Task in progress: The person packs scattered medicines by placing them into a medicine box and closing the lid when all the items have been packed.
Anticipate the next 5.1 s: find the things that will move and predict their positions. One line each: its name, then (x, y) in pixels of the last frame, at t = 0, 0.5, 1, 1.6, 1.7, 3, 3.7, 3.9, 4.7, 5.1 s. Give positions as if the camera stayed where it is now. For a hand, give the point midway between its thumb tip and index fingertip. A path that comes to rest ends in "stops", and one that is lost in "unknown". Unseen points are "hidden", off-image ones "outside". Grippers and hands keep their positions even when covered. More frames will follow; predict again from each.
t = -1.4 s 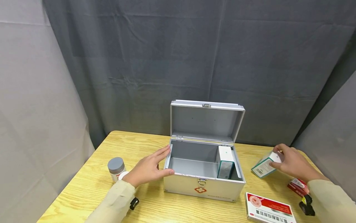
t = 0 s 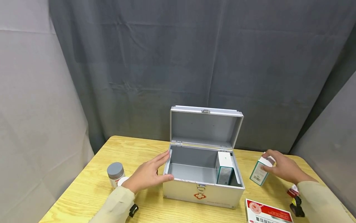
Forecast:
white and teal medicine box: (262, 171) (262, 171) (261, 171) (262, 170) (262, 170) (263, 170) (263, 166) (262, 165) (262, 164) (262, 163)

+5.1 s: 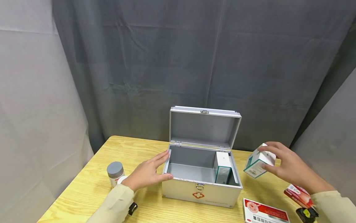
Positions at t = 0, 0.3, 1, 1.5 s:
white and teal medicine box: (259, 162) (259, 159) (251, 151) (238, 151)
right hand: (262, 159) (263, 155) (256, 150) (242, 149)

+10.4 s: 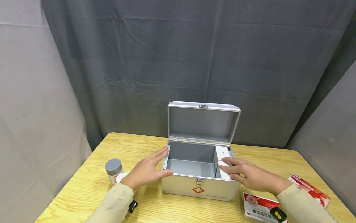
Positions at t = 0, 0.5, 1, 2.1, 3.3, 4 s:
right hand: (228, 170) (227, 170) (231, 168) (260, 162) (287, 167) (296, 174)

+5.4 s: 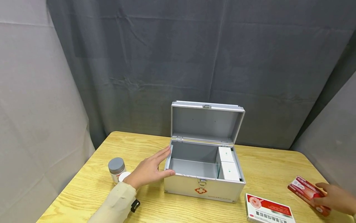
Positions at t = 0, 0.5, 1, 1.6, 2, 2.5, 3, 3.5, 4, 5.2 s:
red medicine box: hidden hidden (309, 195) (309, 196) (309, 197) (307, 197) (306, 197) (306, 197) (304, 193) (287, 176)

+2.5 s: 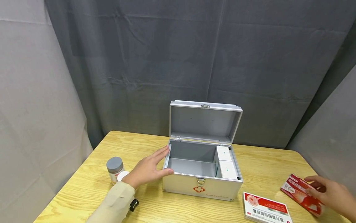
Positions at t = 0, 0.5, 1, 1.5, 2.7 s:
red medicine box: (303, 195) (302, 195) (302, 195) (300, 191) (283, 174)
right hand: (306, 185) (305, 186) (306, 185) (303, 181) (286, 165)

